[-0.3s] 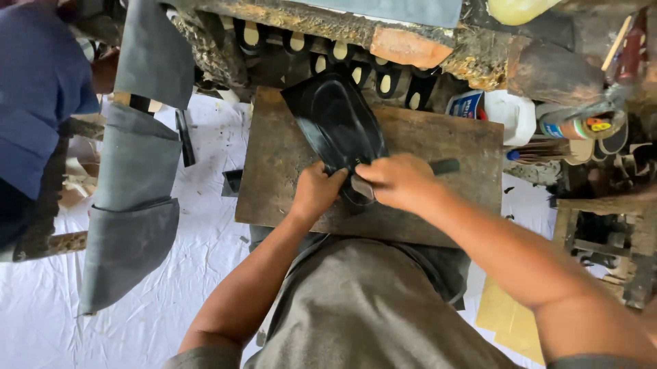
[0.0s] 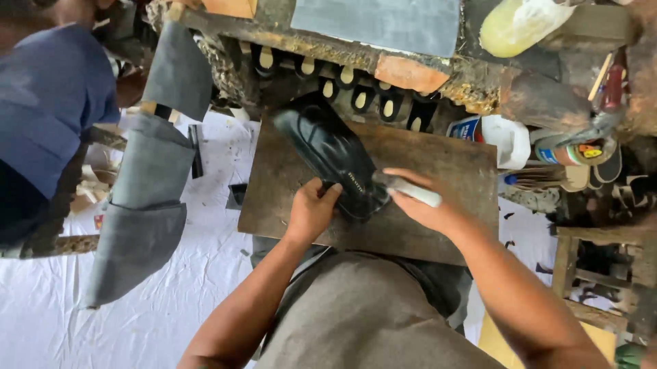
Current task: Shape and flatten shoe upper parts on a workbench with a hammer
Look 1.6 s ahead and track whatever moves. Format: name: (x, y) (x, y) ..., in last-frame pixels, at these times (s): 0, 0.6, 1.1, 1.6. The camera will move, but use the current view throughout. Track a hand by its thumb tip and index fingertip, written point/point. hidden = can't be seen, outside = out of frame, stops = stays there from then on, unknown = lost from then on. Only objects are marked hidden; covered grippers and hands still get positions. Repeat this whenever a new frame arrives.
black leather-covered insole: (331, 154) (390, 97) (400, 94) (445, 111)
metal cobbler's hammer: (409, 189) (452, 220) (506, 259) (506, 259)
left hand: (334, 185)/(334, 190) (369, 172)/(376, 160) (396, 181)/(386, 160) (394, 191)/(389, 170)
right hand: (400, 191)/(386, 174) (434, 192)/(433, 162) (410, 181)/(424, 183) (420, 183)/(424, 184)

